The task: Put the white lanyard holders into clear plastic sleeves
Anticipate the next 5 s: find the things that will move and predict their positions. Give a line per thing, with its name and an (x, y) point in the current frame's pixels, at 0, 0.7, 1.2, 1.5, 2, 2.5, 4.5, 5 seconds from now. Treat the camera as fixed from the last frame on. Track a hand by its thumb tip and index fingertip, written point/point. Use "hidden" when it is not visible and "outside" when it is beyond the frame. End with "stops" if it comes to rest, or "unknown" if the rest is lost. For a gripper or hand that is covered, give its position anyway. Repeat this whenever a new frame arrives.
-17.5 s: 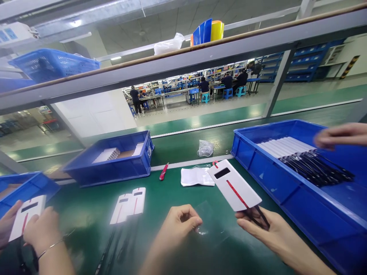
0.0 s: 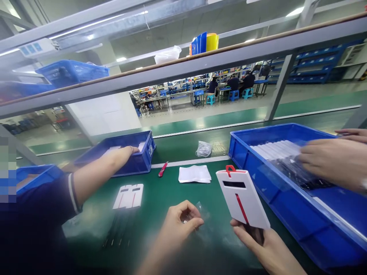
white lanyard holder with red loop and black cords: (243, 199) (203, 194) (224, 204) (233, 209) (234, 226) (236, 232) hidden hidden
clear plastic sleeve: (202, 222) (206, 226) (195, 223) (192, 218) (193, 222) (194, 225) (198, 224) (199, 227)
left hand: (204, 218)/(199, 220) (203, 232)/(202, 233) (191, 214)/(188, 219) (189, 212)/(186, 216) (190, 217)/(188, 220) (190, 221)/(188, 224) (194, 217)/(194, 224) (196, 218)/(197, 224)
right hand: (236, 228)/(232, 227) (208, 224)/(207, 223) unknown

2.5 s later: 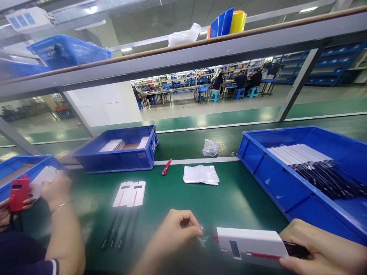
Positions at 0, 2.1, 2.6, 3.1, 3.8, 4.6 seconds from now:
white lanyard holder with red loop and black cords: (252, 246) hidden hidden hidden (240, 196) (262, 225)
clear plastic sleeve: (206, 237) (213, 238) (215, 241) (213, 236) (222, 240) (216, 237)
left hand: (203, 231)/(199, 234) (209, 228)/(208, 237) (211, 231)/(212, 237) (209, 223)/(212, 233) (211, 217)/(213, 230) (210, 241)/(203, 240)

